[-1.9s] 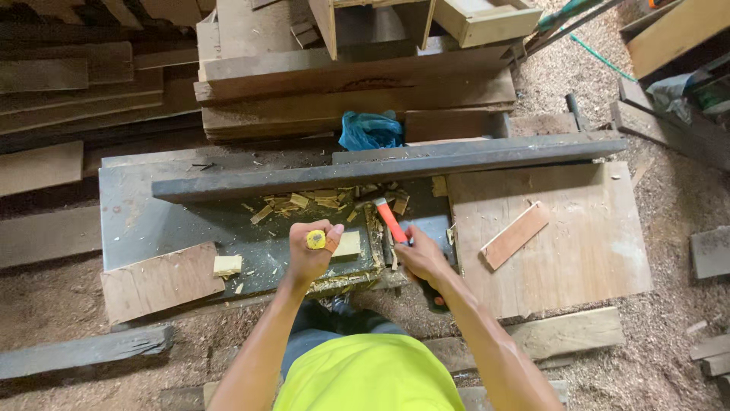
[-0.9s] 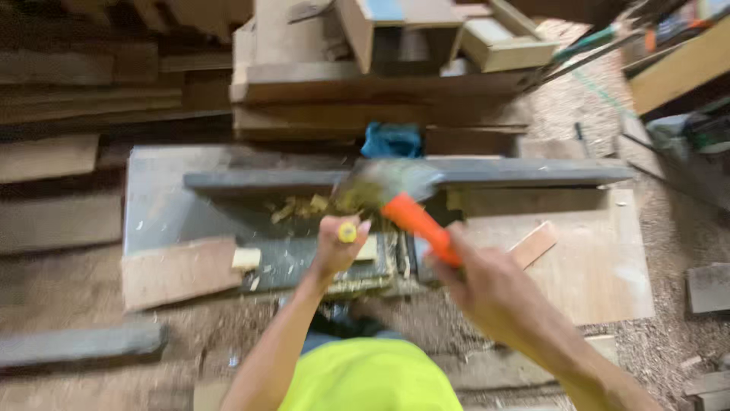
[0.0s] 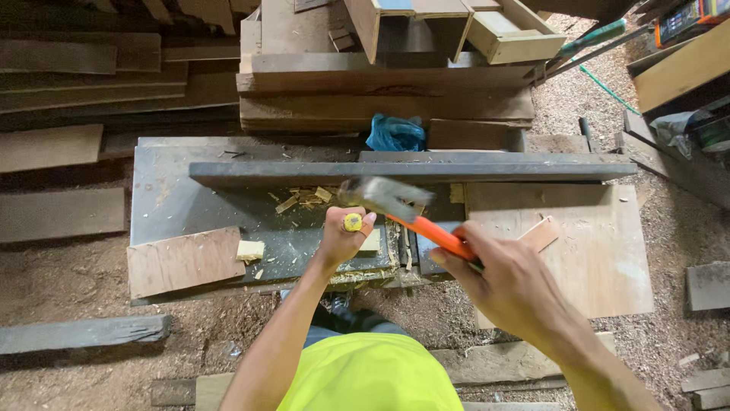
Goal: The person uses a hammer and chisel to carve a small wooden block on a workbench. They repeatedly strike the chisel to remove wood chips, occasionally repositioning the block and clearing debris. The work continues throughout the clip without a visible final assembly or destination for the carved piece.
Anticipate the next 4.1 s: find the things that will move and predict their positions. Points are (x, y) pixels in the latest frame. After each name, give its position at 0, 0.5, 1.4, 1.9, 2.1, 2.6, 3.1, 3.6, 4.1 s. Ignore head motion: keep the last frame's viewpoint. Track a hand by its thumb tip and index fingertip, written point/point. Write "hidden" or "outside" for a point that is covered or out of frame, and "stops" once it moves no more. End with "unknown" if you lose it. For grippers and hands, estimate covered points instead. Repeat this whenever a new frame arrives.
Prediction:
claw hammer with orange handle: (439, 236) (416, 247) (421, 242) (454, 225) (440, 240) (413, 258) (413, 251) stops
left hand: (374, 214)/(357, 232) (374, 223)/(380, 218) (378, 222)/(371, 234) (374, 217)/(356, 235) (376, 216)/(360, 233) (375, 223)/(372, 233) (377, 220)/(380, 225) (381, 216)/(392, 220) (386, 223)/(393, 218)
right hand: (444, 257)/(459, 250) (429, 267)/(443, 263) (426, 264)/(443, 261) (458, 254)/(470, 236) (437, 261)/(442, 247) (423, 279)/(438, 270) (428, 275)/(438, 265) (427, 275)/(441, 270) (424, 273)/(440, 271)

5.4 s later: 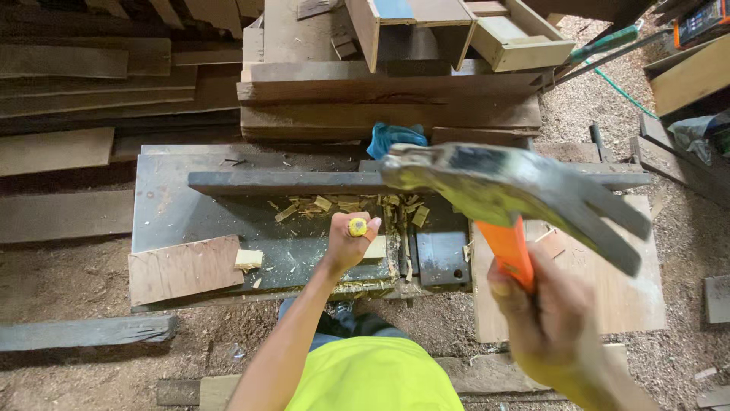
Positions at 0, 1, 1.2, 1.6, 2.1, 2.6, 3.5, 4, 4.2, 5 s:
claw hammer with orange handle: (505, 237) (419, 258) (413, 256) (507, 238) (421, 246) (419, 259) (397, 264) (400, 266) (399, 265) (411, 292)
chisel with yellow handle: (357, 227) (359, 229) (353, 230) (357, 229) (365, 231) (367, 232) (351, 231) (333, 251) (340, 255) (367, 248)
left hand: (378, 219)/(361, 239) (379, 223)/(380, 225) (374, 224)/(371, 232) (378, 221)/(362, 240) (383, 228)/(380, 236) (387, 227)/(396, 229) (373, 222)/(365, 241) (359, 235)/(356, 246) (365, 239)/(356, 254) (377, 244)/(376, 248)
right hand: (492, 274)/(494, 269) (427, 279)/(438, 272) (426, 275)/(445, 275) (479, 279)/(489, 271) (438, 276)/(455, 276) (430, 282)/(447, 283) (395, 270)/(402, 291) (399, 272)/(403, 291) (398, 271)/(401, 291) (432, 318)/(438, 291)

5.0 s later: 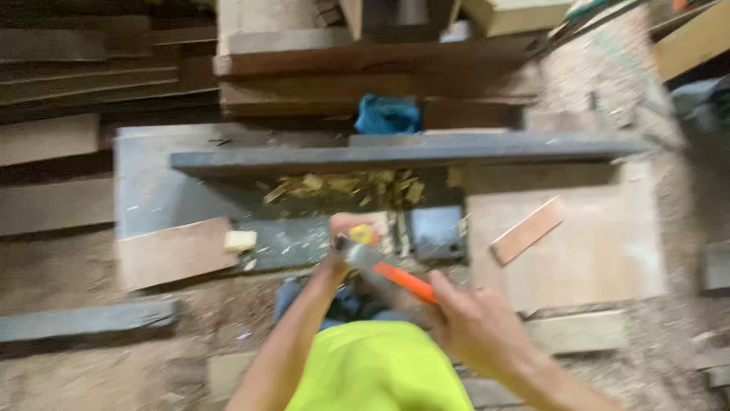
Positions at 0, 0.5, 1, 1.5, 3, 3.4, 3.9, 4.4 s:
claw hammer with orange handle: (405, 280) (415, 265) (468, 284) (494, 260) (449, 253) (429, 248) (407, 242) (403, 250)
chisel with yellow handle: (360, 234) (356, 234) (359, 230) (363, 219) (365, 220) (359, 219) (359, 217) (349, 215)
left hand: (371, 229)/(370, 234) (381, 232)/(388, 230) (378, 224)/(377, 235) (381, 212)/(364, 228) (384, 213)/(367, 231) (377, 213)/(364, 227) (378, 212)/(381, 211) (369, 207)/(359, 226)
right hand: (427, 306)/(434, 278) (420, 286)/(439, 284) (458, 294)/(454, 276) (480, 292)/(486, 269) (451, 275)/(453, 272) (446, 285)/(460, 281) (420, 270)/(426, 281) (402, 256)/(407, 279)

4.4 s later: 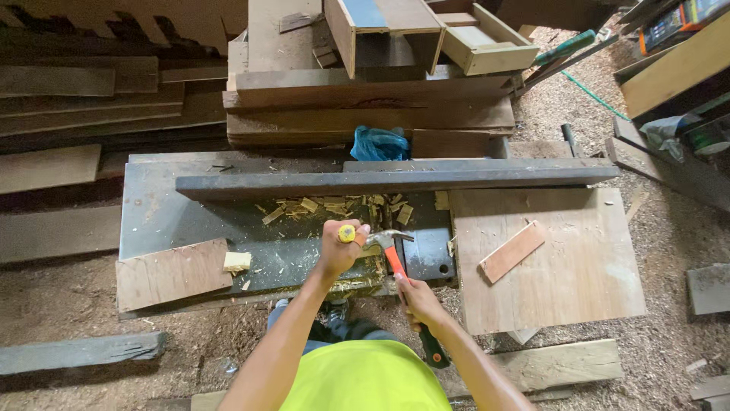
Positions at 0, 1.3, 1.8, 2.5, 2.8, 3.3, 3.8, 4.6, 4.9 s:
claw hammer with orange handle: (398, 269) (397, 271) (395, 273) (396, 272) (407, 246) (391, 280) (398, 261) (413, 232) (390, 239)
chisel with yellow handle: (347, 234) (290, 253) (318, 251) (336, 253) (342, 250) (337, 247) (343, 238) (347, 241) (300, 248)
small pale wooden block: (368, 249) (368, 249) (368, 249) (368, 249) (368, 249) (368, 249) (368, 249) (408, 232) (379, 240)
left hand: (366, 226)/(356, 245) (272, 234)/(273, 256) (343, 238)/(343, 250) (356, 235)/(354, 250) (361, 233)/(357, 248) (360, 245)/(364, 243) (363, 233)/(362, 238) (363, 227)/(355, 244) (318, 231)/(318, 255)
right hand: (397, 275)/(403, 299) (396, 276)/(401, 298) (394, 276)/(398, 297) (395, 275)/(398, 297) (415, 265)/(418, 278) (416, 307)/(423, 282) (411, 284)/(421, 293) (411, 247)/(419, 240) (390, 256)/(395, 245)

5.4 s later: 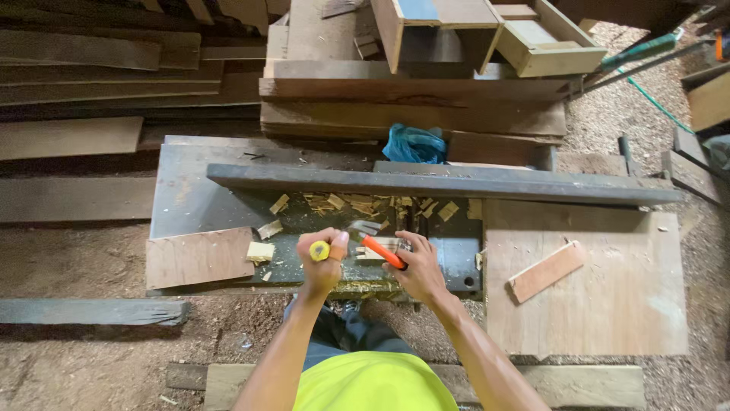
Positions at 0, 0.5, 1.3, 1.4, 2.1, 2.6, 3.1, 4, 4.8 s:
claw hammer with orange handle: (386, 253) (421, 258) (442, 250) (482, 249) (450, 262) (408, 237) (368, 235) (419, 239) (413, 287)
chisel with yellow handle: (319, 250) (343, 234) (354, 236) (353, 236) (371, 238) (324, 263) (318, 258) (347, 242) (364, 237)
small pale wooden block: (376, 248) (380, 248) (380, 248) (380, 248) (380, 248) (400, 253) (365, 242) (384, 251) (384, 251)
left hand: (342, 232)/(341, 252) (367, 221)/(358, 241) (374, 222)/(365, 240) (374, 221)/(366, 240) (388, 225)/(377, 241) (345, 245)/(338, 263) (343, 240)/(336, 260) (371, 230)/(360, 247) (387, 233)/(378, 250)
right hand: (387, 269)/(397, 264) (417, 278)/(418, 275) (443, 276)/(443, 280) (477, 285)/(484, 279) (453, 290)/(463, 293) (411, 261)/(418, 240) (378, 253)/(382, 244) (414, 268)/(424, 264) (427, 314)/(442, 310)

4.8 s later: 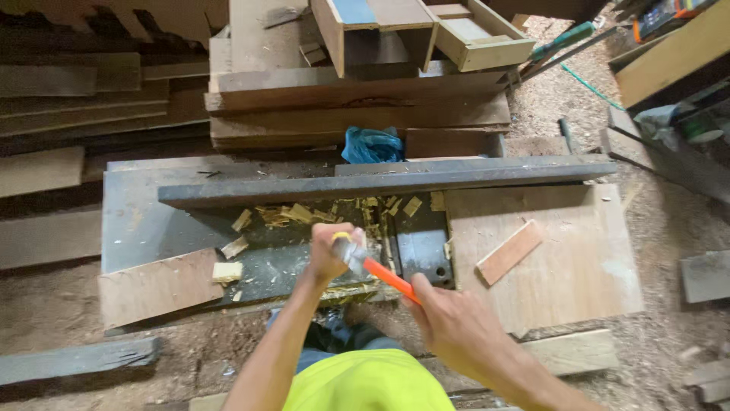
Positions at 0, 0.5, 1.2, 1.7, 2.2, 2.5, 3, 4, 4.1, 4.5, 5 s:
claw hammer with orange handle: (390, 279) (397, 263) (392, 242) (352, 236) (354, 237) (358, 238) (363, 233) (366, 233) (366, 234) (377, 231) (403, 227)
chisel with yellow handle: (340, 237) (330, 236) (316, 233) (293, 236) (313, 232) (325, 234) (354, 233) (328, 232) (329, 233) (334, 230) (334, 230)
left hand: (362, 231)/(354, 249) (359, 233)/(371, 229) (337, 219)/(334, 238) (315, 219)/(314, 242) (334, 216)/(331, 236) (347, 216)/(345, 231) (371, 221)/(357, 238) (350, 218)/(341, 236) (350, 218)/(343, 237) (355, 218)/(346, 236) (356, 217)/(344, 236)
right hand: (407, 302)/(420, 296) (408, 291)/(426, 289) (369, 271)/(387, 266) (364, 255)/(362, 241) (373, 254)/(360, 244) (377, 252)/(362, 240) (374, 248)/(367, 234) (366, 253)/(373, 244) (365, 254)/(371, 243) (389, 259)/(384, 250) (399, 257)/(410, 251)

